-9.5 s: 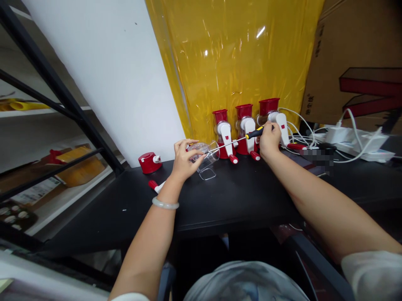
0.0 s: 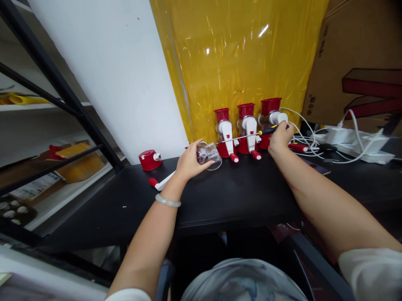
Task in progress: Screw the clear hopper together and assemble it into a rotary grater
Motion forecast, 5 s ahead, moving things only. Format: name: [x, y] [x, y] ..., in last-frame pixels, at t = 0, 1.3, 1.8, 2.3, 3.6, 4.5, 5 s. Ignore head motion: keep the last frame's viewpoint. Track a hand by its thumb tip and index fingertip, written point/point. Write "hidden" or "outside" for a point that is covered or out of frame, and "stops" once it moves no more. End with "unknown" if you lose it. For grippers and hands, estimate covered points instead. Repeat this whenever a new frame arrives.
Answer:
clear plastic hopper: [208, 155] [210, 157] [210, 157] [209, 160] [209, 164] stops
left hand: [212, 162]/[202, 140] [216, 165]/[207, 141] [215, 165]/[207, 142] [214, 166]/[206, 143] [213, 166]/[209, 154] stops

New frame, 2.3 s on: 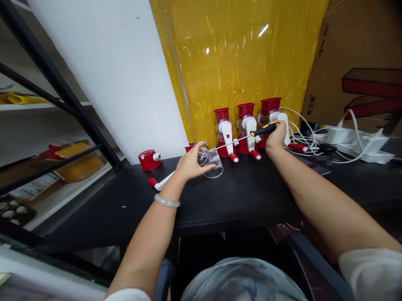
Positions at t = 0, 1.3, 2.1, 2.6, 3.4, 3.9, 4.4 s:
left hand: [214, 166]/[206, 143] [213, 166]/[209, 153] stops
right hand: [281, 123]/[273, 123] [271, 122]/[264, 125] [264, 119]/[265, 124] [266, 123]/[264, 123] [267, 120]/[265, 125] [266, 120]/[268, 124] unknown

